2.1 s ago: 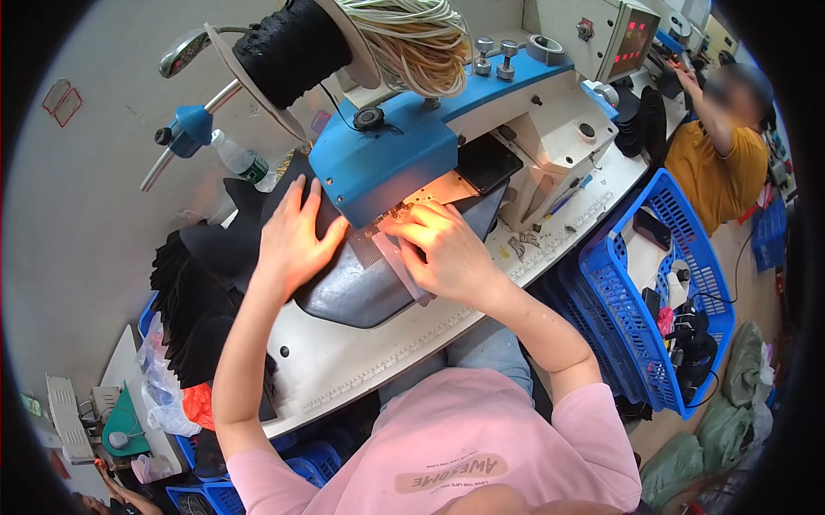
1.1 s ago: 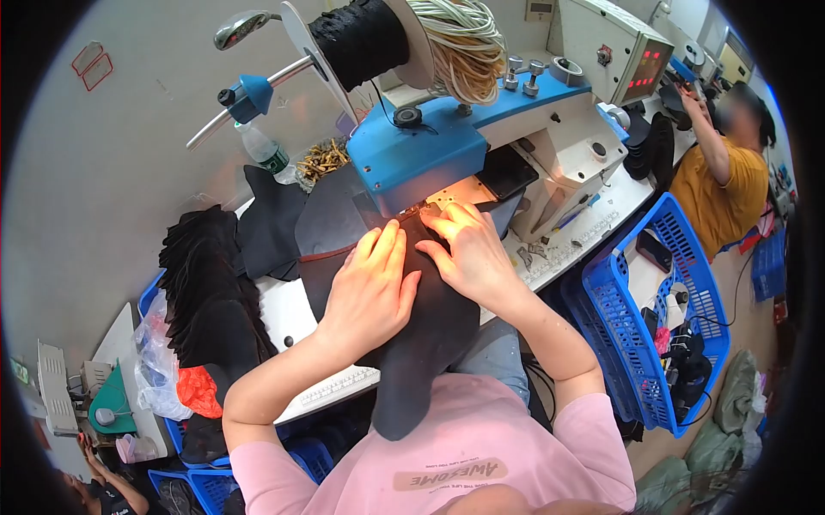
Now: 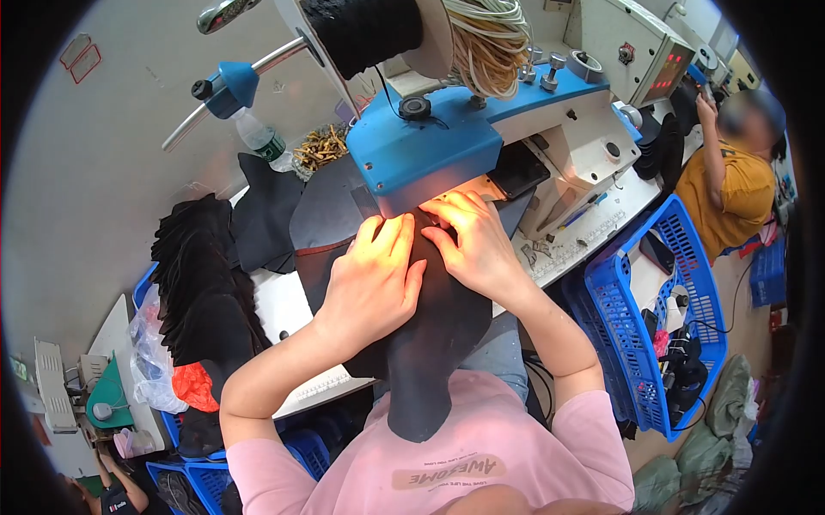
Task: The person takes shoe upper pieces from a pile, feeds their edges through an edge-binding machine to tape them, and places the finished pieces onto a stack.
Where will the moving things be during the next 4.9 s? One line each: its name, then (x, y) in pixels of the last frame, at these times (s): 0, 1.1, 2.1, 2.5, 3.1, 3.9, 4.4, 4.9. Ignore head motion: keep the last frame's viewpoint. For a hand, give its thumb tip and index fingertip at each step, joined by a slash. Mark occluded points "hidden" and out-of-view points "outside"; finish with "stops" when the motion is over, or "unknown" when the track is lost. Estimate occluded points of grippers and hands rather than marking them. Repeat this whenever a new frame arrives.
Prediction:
black shoe upper piece: (419, 315) (359, 239) (352, 349) (272, 382) (167, 422) (221, 371) (200, 367) (215, 361)
left hand: (419, 266)/(409, 219) (364, 184)/(373, 166) (302, 299)/(289, 278) (264, 368)/(275, 350) (219, 411)/(197, 399) (211, 391)/(217, 392) (213, 357)/(191, 359) (201, 357)/(178, 382)
right hand: (429, 231)/(424, 204) (438, 267)/(419, 240) (356, 293)/(354, 283) (325, 388)/(313, 365) (373, 274)/(361, 264) stops

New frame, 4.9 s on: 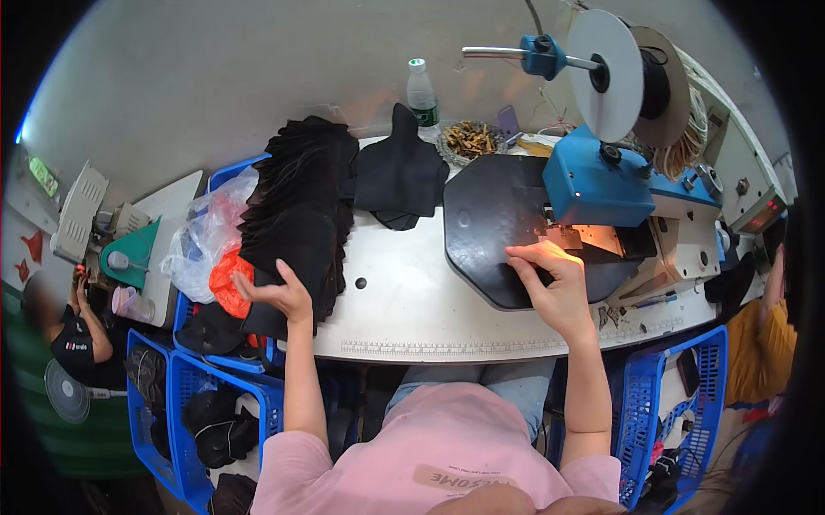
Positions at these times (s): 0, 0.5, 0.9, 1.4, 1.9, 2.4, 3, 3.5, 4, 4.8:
black shoe upper piece: (400, 173) (400, 173) (401, 166) (374, 134) (478, 252) (508, 277) (509, 273) (499, 269) (516, 272) (524, 265)
left hand: (276, 259)/(238, 270) (423, 216)/(418, 203) (415, 216)/(415, 206) (330, 123)/(337, 133) (506, 279)/(524, 263) (548, 290)/(559, 251) (549, 285)/(556, 246) (543, 285)/(559, 249) (543, 279)/(556, 244) (551, 269)/(560, 232)
right hand: (515, 262)/(510, 250) (513, 264)/(510, 251) (513, 264)/(510, 251) (516, 263)/(511, 253) (536, 276)/(541, 285) (561, 270)/(569, 250) (564, 269)/(569, 238) (567, 269)/(568, 250) (565, 265)/(570, 247) (572, 252)/(573, 230)

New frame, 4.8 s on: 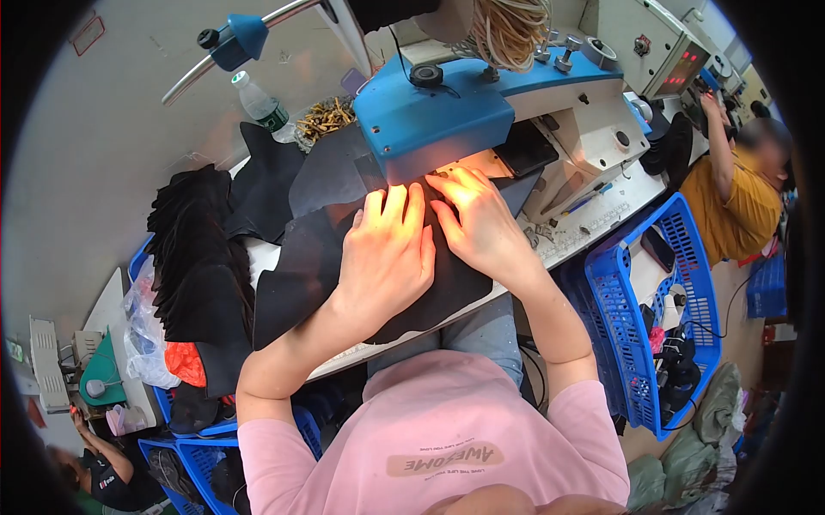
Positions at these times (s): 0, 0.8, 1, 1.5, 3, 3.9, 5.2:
black shoe upper piece: (361, 257) (340, 230) (327, 218) (310, 178) (414, 294) (412, 293) (341, 190)
left hand: (422, 231)/(416, 187) (410, 211)/(405, 176) (406, 211)/(400, 156) (395, 187)/(377, 130) (415, 250)/(412, 205) (413, 236)/(412, 194) (349, 145)/(362, 130)
right hand: (440, 202)/(433, 177) (438, 201)/(435, 181) (434, 206)/(431, 191) (430, 215)/(420, 189) (436, 221)/(438, 193) (435, 208)/(432, 178) (432, 231)/(411, 193)

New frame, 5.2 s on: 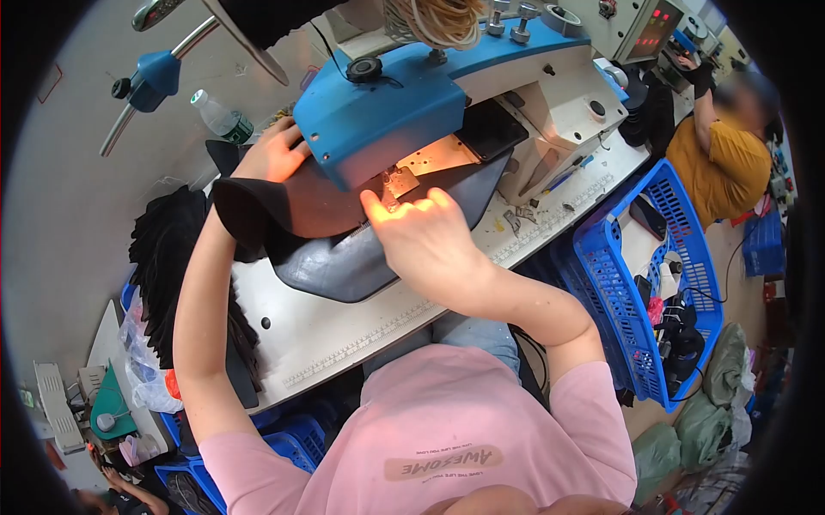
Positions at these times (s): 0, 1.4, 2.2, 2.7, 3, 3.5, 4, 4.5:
black shoe upper piece: (303, 200) (194, 415) (204, 360) (199, 360) (199, 354) (199, 351) (193, 340) (193, 340)
left hand: (309, 151)/(321, 134) (171, 446)/(165, 413) (194, 365)/(191, 369) (191, 363)/(169, 371) (177, 367)/(170, 365) (209, 346)/(188, 361) (245, 299)/(239, 306) (272, 228)/(270, 222)
right hand: (398, 230)/(372, 194) outside outside (336, 268)/(315, 270) (353, 264)/(336, 266) (354, 270)/(338, 270) stops

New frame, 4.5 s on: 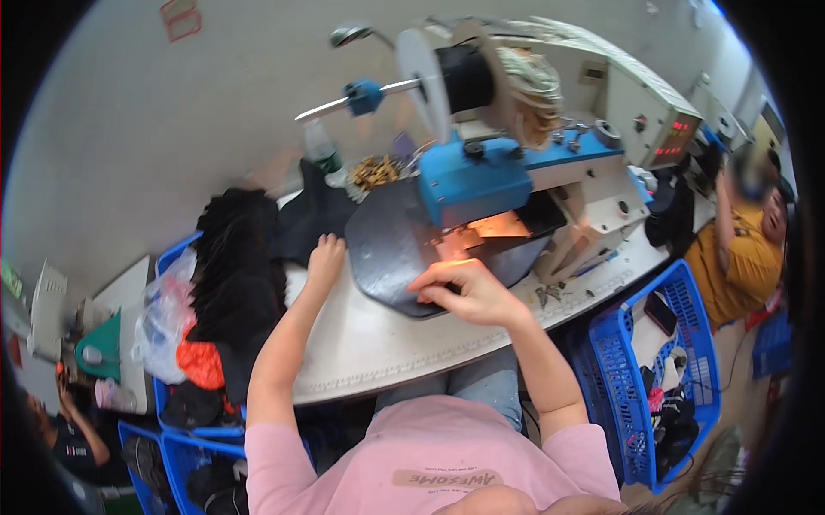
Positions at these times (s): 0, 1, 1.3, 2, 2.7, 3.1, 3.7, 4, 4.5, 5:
black shoe upper piece: (313, 216) (280, 190) (391, 236) (413, 280) (415, 275) (410, 265) (399, 260) (400, 268) (409, 273) (418, 263)
left hand: (337, 253)/(337, 247) (259, 191)/(263, 195) (372, 285)/(375, 264) (431, 302)/(429, 265) (438, 299)/(439, 260) (440, 301)/(443, 259) (421, 286)/(418, 246) (429, 302)/(443, 267) (448, 290)/(454, 247) (452, 271)/(455, 233)
right hand: (426, 293)/(411, 288) (423, 291)/(410, 286) (422, 266)/(415, 274) (449, 279)/(455, 279) (462, 293)/(449, 269) (468, 293)/(459, 258) (457, 267)/(462, 260) (452, 252)/(467, 247) (462, 270)/(464, 249) (463, 251)/(462, 231)

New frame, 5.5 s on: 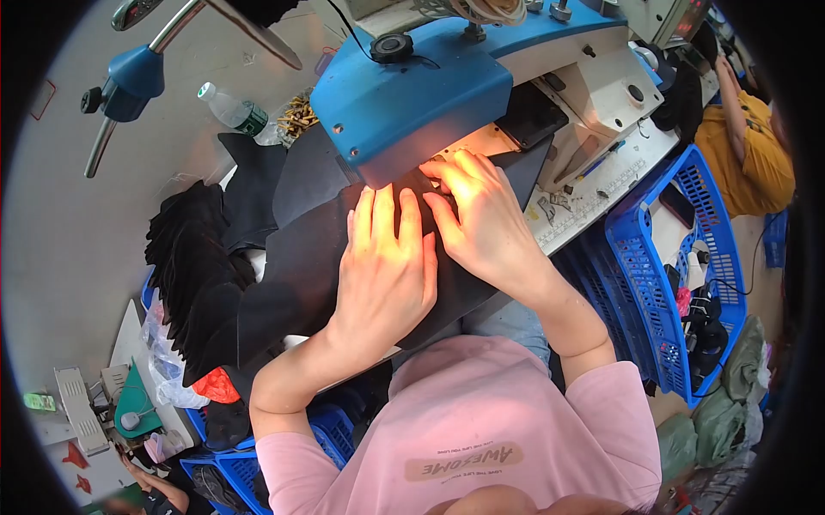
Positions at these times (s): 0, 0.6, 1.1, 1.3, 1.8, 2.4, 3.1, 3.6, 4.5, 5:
black shoe upper piece: (355, 264) (332, 245) (298, 210) (285, 203) (275, 193) (378, 301) (413, 289) (406, 295) (374, 248) (308, 189)
left hand: (422, 238)/(408, 194) (410, 211)/(393, 169) (400, 205)/(381, 142) (390, 192)/(370, 135) (358, 178)/(316, 129) (352, 289)/(358, 248) (409, 248)/(407, 200) (400, 238)/(403, 189) (372, 179)/(379, 156) (322, 130)/(313, 108)
right hand: (435, 198)/(432, 171) (437, 188)/(432, 168) (434, 210)/(424, 192) (432, 221)/(418, 192) (427, 213)/(410, 181) (415, 244)/(417, 215) (436, 205)/(427, 178) (431, 196)/(419, 166) (465, 245)/(445, 216) (402, 210)/(389, 180)

